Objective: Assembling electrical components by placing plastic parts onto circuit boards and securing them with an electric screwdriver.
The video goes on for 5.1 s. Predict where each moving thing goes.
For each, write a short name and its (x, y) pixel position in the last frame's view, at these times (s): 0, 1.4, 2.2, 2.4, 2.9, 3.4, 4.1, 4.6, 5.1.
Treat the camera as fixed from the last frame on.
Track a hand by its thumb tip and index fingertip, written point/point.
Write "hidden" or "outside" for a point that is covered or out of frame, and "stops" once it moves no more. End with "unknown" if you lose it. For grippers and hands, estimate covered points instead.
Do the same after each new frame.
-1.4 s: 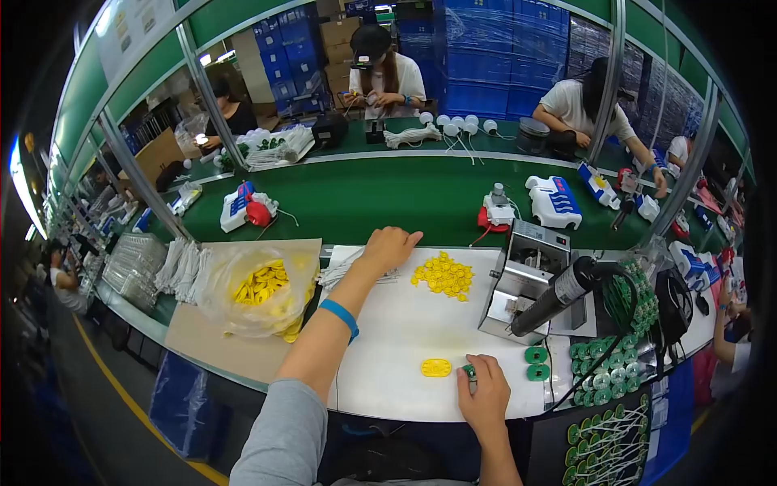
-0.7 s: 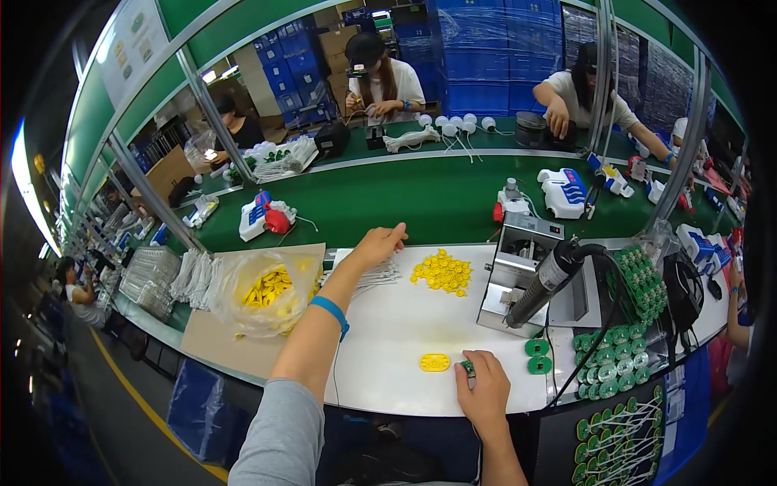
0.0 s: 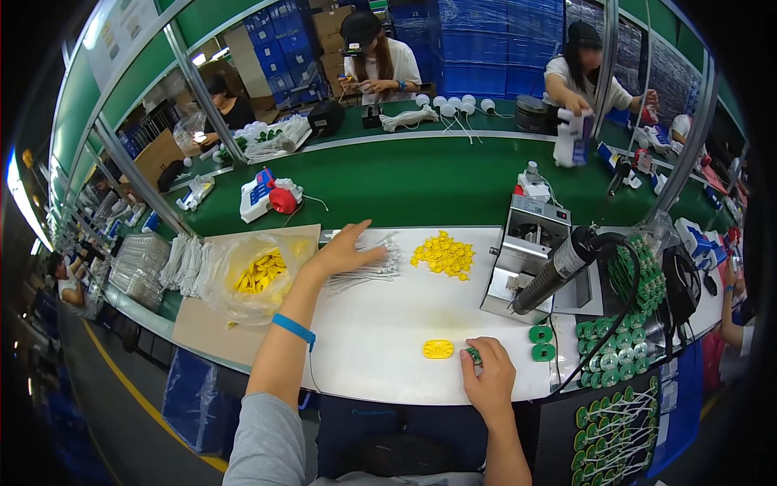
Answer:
green circuit board: (475, 356) (401, 346) (358, 340) (353, 337) (354, 333) (351, 332) (350, 328) stops
yellow oval plastic cover: (438, 349) (416, 349) (406, 349) (404, 347) (407, 341) (407, 339) (411, 335) stops
left hand: (383, 252)/(367, 222) (382, 360)/(364, 313) (357, 352)/(336, 303) (351, 351)/(326, 302) (342, 336)/(334, 295) (337, 332)/(332, 292) stops
right hand: (466, 354)/(471, 345) (407, 343)/(414, 329) (371, 334)/(378, 326) (369, 331)/(373, 326) (364, 326)/(368, 330) (363, 327)/(367, 328) (363, 322)/(368, 326) stops

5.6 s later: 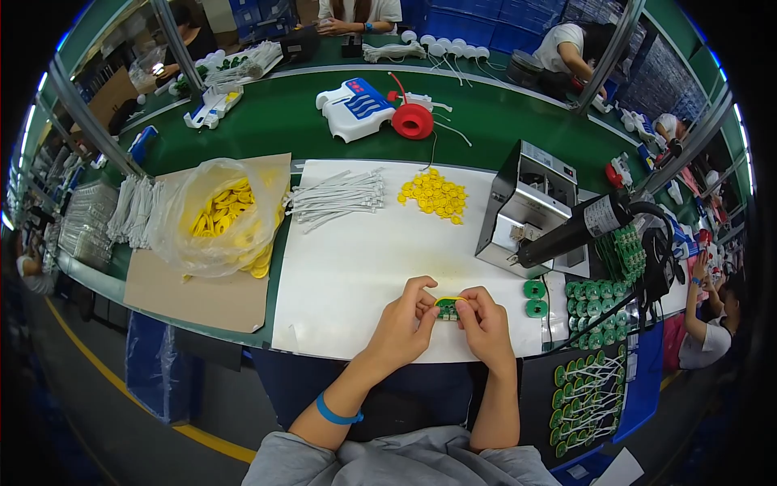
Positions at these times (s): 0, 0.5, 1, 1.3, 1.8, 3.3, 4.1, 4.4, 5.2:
green circuit board: (448, 309) (452, 313) (479, 323) (493, 320) (516, 307) (497, 310) (477, 309) (477, 312) (473, 318)
black electric screwdriver: (573, 228) (573, 228) (593, 243) (614, 272) (626, 218) (591, 291) (591, 308) (590, 310) (574, 300)
left hand: (436, 311)/(433, 283) (460, 323)/(460, 299) (476, 337)/(479, 323) (489, 332)/(493, 314) (510, 318)/(519, 298) (492, 323)/(499, 297) (479, 329)/(482, 319) (478, 333)/(482, 322) (463, 333)/(472, 322)
right hand: (459, 304)/(460, 303) (466, 308)/(465, 307) (605, 276)/(628, 249) (623, 264)/(625, 240) (622, 211)/(627, 208) (592, 282)/(597, 249) (611, 312)/(599, 261) (611, 316)/(599, 262) (575, 292)/(583, 255)

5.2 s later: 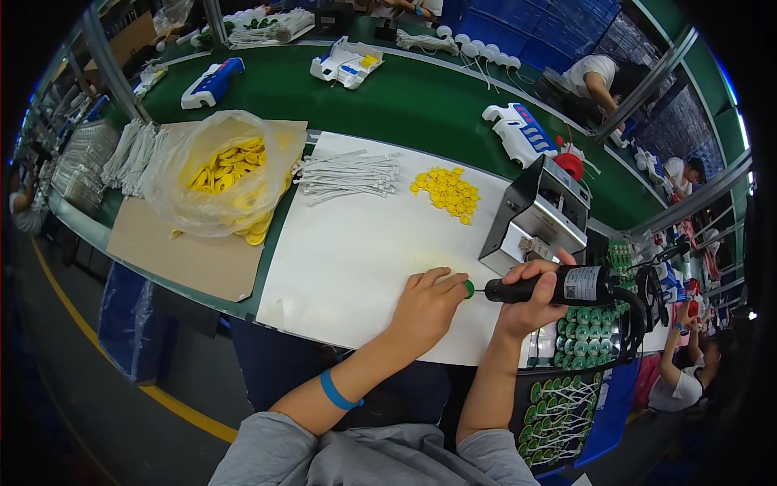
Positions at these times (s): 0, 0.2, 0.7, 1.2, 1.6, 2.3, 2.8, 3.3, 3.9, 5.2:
green circuit board: (466, 289) (462, 289) (464, 292) (461, 297) (460, 302) (429, 295) (411, 294) (411, 296) (413, 310) (320, 345)
black electric screwdriver: (550, 287) (545, 285) (542, 271) (584, 275) (604, 247) (510, 277) (477, 264) (464, 259) (472, 272) (501, 290)
left hand: (456, 301)/(465, 293) (453, 302)/(461, 293) (454, 303)/(460, 294) (453, 308)/(460, 299) (449, 314)/(470, 283) (430, 307)/(426, 245) (416, 307)/(405, 243) (413, 308)/(399, 241) (409, 321)/(396, 252) (321, 364)/(324, 341)
right hand: (549, 271)/(560, 249) (545, 270)/(556, 247) (523, 258)/(532, 245) (581, 257)/(584, 238) (588, 222)/(595, 217) (489, 259)/(506, 234) (459, 247)/(479, 224) (437, 243)/(449, 232) (448, 253)/(475, 228) (223, 192)/(228, 188)

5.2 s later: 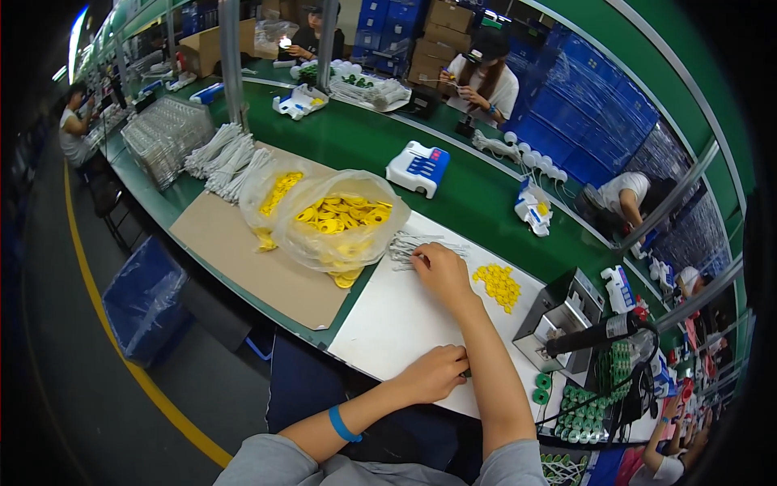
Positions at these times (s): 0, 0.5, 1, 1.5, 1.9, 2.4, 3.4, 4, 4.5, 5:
green circuit board: (466, 371) hidden hidden hidden hidden (431, 338) (438, 347) (439, 346) (428, 352) (446, 390)
yellow oval plastic cover: hidden hidden hidden hidden hidden (428, 334) (440, 343) (440, 342) (433, 352) (451, 390)
short white cable: hidden hidden hidden hidden (431, 264) (447, 353) (458, 372) (464, 368) (431, 370) (450, 405)
left hand: (464, 383)/(470, 368) (462, 379)/(472, 366) (450, 379)/(460, 367) (439, 375)/(451, 362) (441, 371)/(450, 355) (435, 350)/(437, 316) (433, 353)/(447, 332) (435, 351)/(449, 335) (424, 344)/(440, 338) (442, 380)/(461, 376)
right hand: (417, 260)/(416, 257) (416, 254)/(418, 251) (403, 261)/(407, 258) (391, 262)/(393, 258) (424, 266)/(426, 258) (452, 355)/(453, 360) (442, 354)/(443, 360) (443, 352)/(446, 355) (431, 369)/(440, 381) (456, 397)/(461, 413)

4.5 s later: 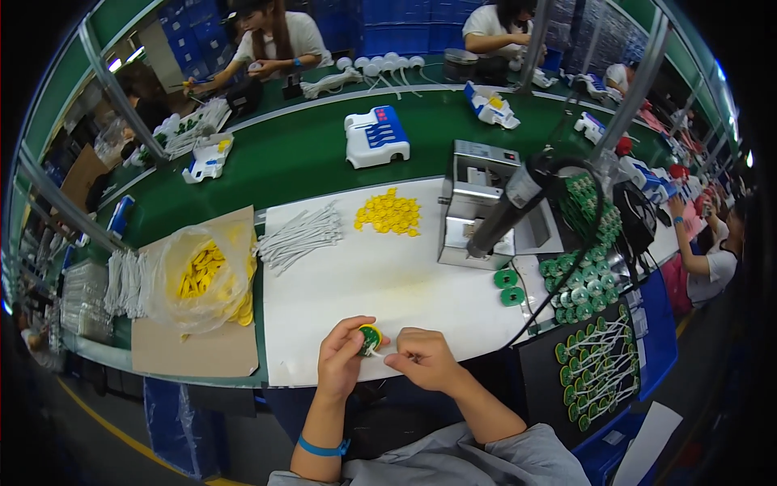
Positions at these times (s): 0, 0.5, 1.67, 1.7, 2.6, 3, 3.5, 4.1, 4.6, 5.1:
green circuit board: (369, 339) (415, 364) (584, 424) (583, 424) hidden hidden hidden hidden hidden hidden
yellow oval plastic cover: (374, 335) (421, 360) hidden hidden hidden hidden hidden hidden hidden hidden
short white cable: (385, 355) (432, 375) (609, 408) (607, 409) hidden hidden hidden hidden hidden hidden
yellow oval plastic cover: hidden hidden hidden hidden hidden hidden hidden (188, 247) (307, 302) (320, 299)
left hand: (357, 336)/(370, 317) (402, 359)/(420, 339) (468, 352)/(509, 323) (467, 353)/(509, 324) (446, 353)/(459, 325) (367, 378)/(377, 359) (168, 268)/(165, 259) (195, 248)/(191, 244) (303, 306)/(298, 298) (331, 315)/(304, 285)
right hand: (383, 355)/(404, 358) (430, 366)/(450, 373) (587, 424)/(589, 422) (585, 426)/(587, 424) (451, 315)/(446, 317) (353, 256)/(361, 232) (351, 311)/(357, 275) (370, 319)/(365, 300) (385, 303)/(375, 283) (390, 298)/(384, 283)

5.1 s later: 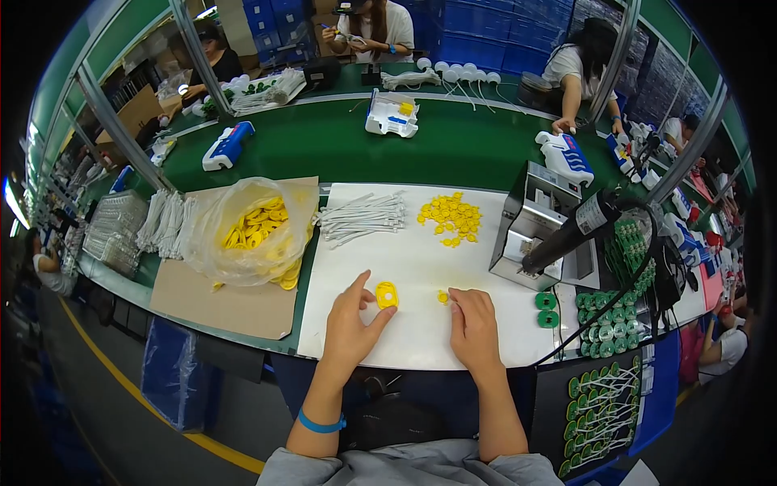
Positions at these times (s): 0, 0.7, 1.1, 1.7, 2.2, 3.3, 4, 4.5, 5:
yellow oval plastic cover: (386, 295) (422, 296) (423, 298) (430, 305) (435, 309) (446, 307) (437, 307) (431, 307) (429, 311)
green circuit board: (548, 318) (548, 318) (548, 318) (548, 318) (548, 318) (492, 319) (488, 313) (466, 311) (442, 318)
left hand: (394, 314)/(372, 277) (419, 309)/(415, 270) (420, 311)/(418, 268) (430, 317)/(437, 275) (429, 315)/(438, 274) (438, 320)/(449, 279) unknown
right hand: (455, 309)/(453, 293) (447, 308)/(439, 291) (455, 296)/(452, 290) (439, 307)/(442, 302) (439, 308)/(441, 302) (465, 341)/(473, 323) (485, 299)/(484, 295) (465, 298)/(462, 293) (444, 306)/(444, 295)

